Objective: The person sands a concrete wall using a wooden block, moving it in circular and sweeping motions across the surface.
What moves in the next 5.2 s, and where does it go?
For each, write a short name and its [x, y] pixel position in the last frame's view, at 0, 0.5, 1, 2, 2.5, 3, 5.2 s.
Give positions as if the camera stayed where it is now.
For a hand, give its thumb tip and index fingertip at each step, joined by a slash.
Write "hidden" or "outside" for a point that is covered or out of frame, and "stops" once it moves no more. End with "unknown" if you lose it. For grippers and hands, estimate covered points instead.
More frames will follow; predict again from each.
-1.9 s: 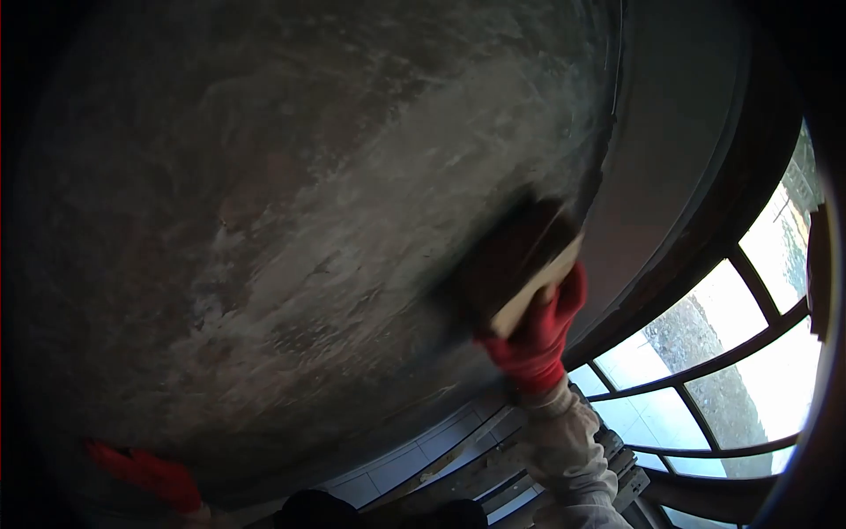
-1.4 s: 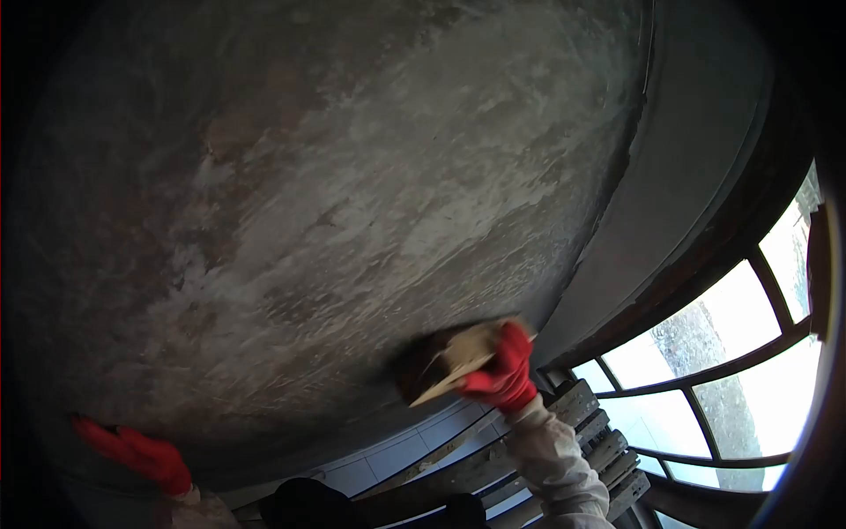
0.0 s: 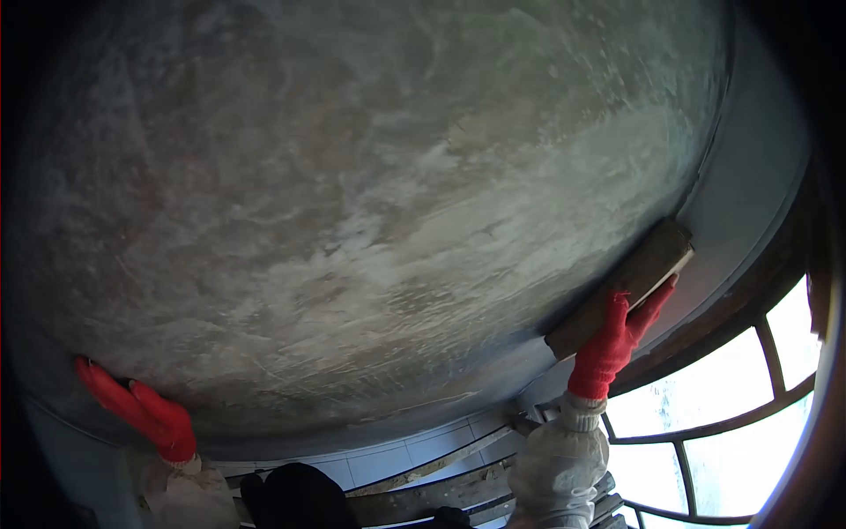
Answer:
wooden sanding block: [621, 288] [619, 285] [415, 415] [603, 305] [669, 223] [511, 308] [221, 426]
left hand: [127, 378]/[87, 351] [131, 381]/[89, 355] [143, 383]/[101, 358] [167, 394]/[123, 377] [133, 387]/[94, 367] [116, 388]/[83, 371] [123, 417]/[90, 405]
right hand: [607, 295]/[667, 278] [608, 295]/[666, 276] [409, 428]/[437, 394] [602, 295]/[654, 288] [665, 200]/[720, 195] [490, 326]/[572, 313] [229, 434]/[226, 427]

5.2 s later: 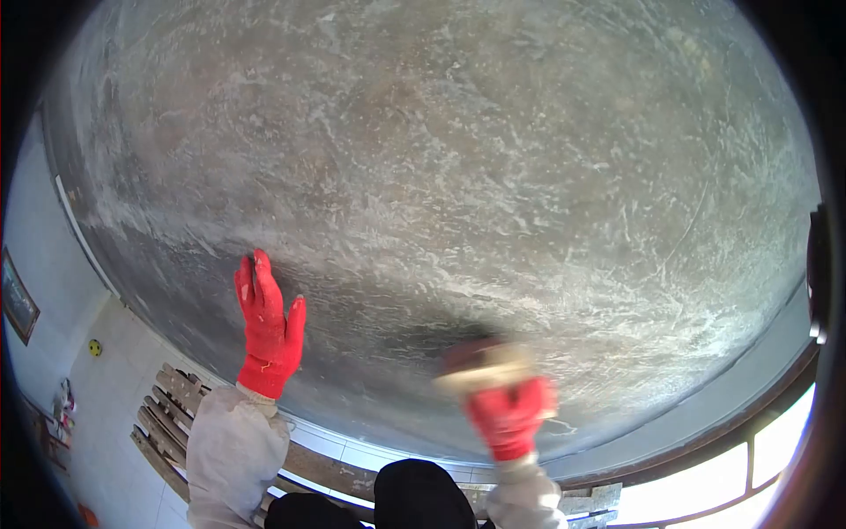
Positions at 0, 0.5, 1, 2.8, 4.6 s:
wooden sanding block: [486, 370] [662, 333] [659, 341] [535, 325] [510, 296]
left hand: [296, 298]/[265, 256] [280, 293]/[246, 254] [241, 278]/[204, 244] [241, 275]/[204, 232] [256, 345]/[236, 296]
right hand: [483, 380]/[511, 372] [656, 325]/[713, 326] [675, 322]/[710, 328] [506, 346]/[559, 328] [485, 331]/[497, 281]

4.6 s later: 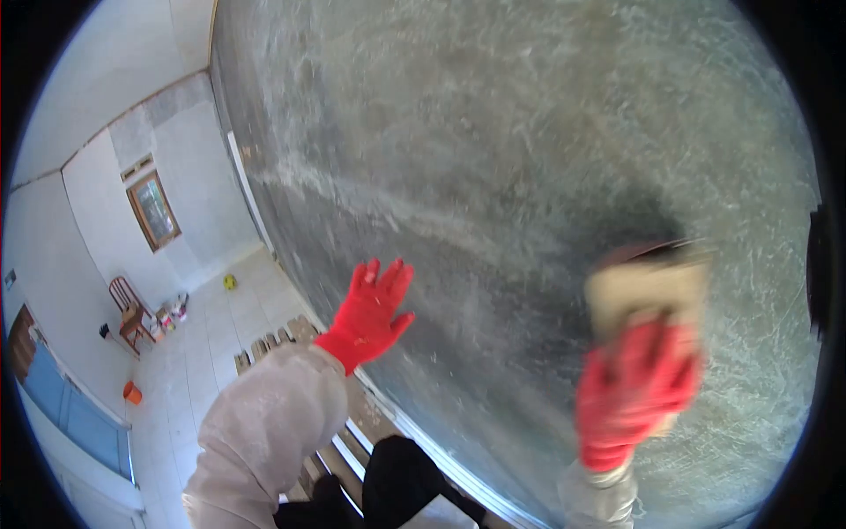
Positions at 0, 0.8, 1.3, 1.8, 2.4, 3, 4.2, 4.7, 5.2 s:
wooden sanding block: [648, 324] [616, 198] [566, 232] [473, 287] [435, 275] [406, 257] [350, 233] [357, 256] [342, 208]
left hand: [410, 315]/[408, 267] [377, 286]/[359, 256] [387, 244]/[363, 233] [376, 269]/[372, 268] [323, 258]/[326, 258] [309, 262]/[319, 258] [295, 257]/[304, 251] [300, 261]/[309, 256] [300, 262]/[309, 256]
right hand: [617, 357]/[640, 301] [588, 244]/[626, 171] [534, 275]/[552, 215] [461, 309]/[455, 284] [428, 287]/[427, 267] [391, 275]/[394, 252] [338, 244]/[343, 226] [346, 269]/[347, 252] [341, 224]/[334, 202]

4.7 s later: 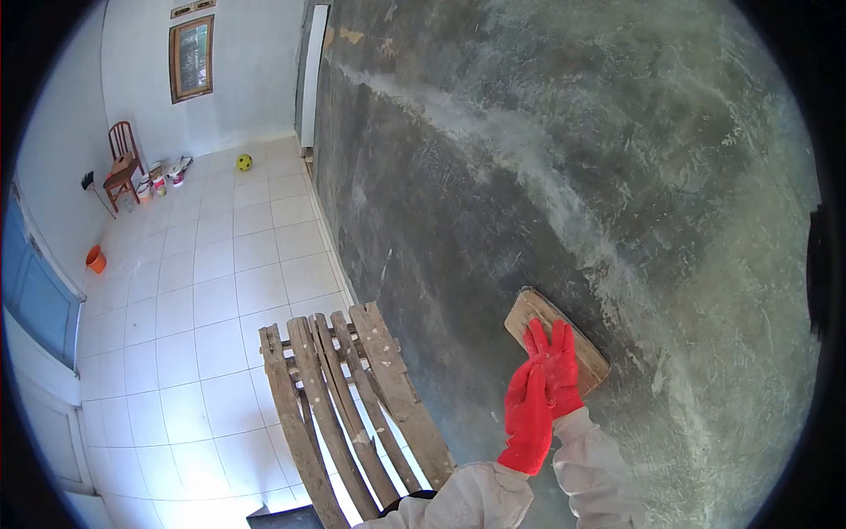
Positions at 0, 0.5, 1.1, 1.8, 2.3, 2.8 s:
wooden sanding block: [556, 341] [594, 292] [581, 325] [566, 338] [638, 231] [583, 160]
left hand: [535, 365]/[541, 353] [533, 364]/[539, 351] [521, 358]/[522, 341] [520, 362]/[521, 347] [414, 345]/[418, 338] [366, 360]/[371, 353]
right hand: [534, 348]/[537, 320] [576, 308]/[584, 271] [559, 332]/[572, 304] [551, 344]/[547, 315] [601, 246]/[622, 213] [550, 167]/[561, 144]

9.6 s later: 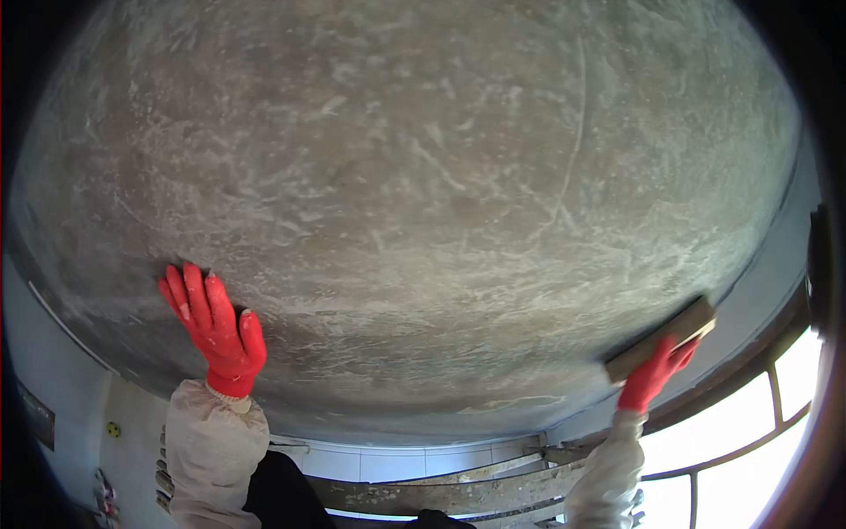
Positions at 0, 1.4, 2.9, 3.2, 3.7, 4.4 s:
wooden sanding block: [660, 341] [676, 334] [513, 354] [661, 339] [637, 361] [670, 344]
right hand: [671, 334]/[697, 329] [693, 320]/[712, 321] [498, 376]/[518, 366] [673, 329]/[697, 331] [645, 353]/[671, 355] [686, 333]/[701, 337]

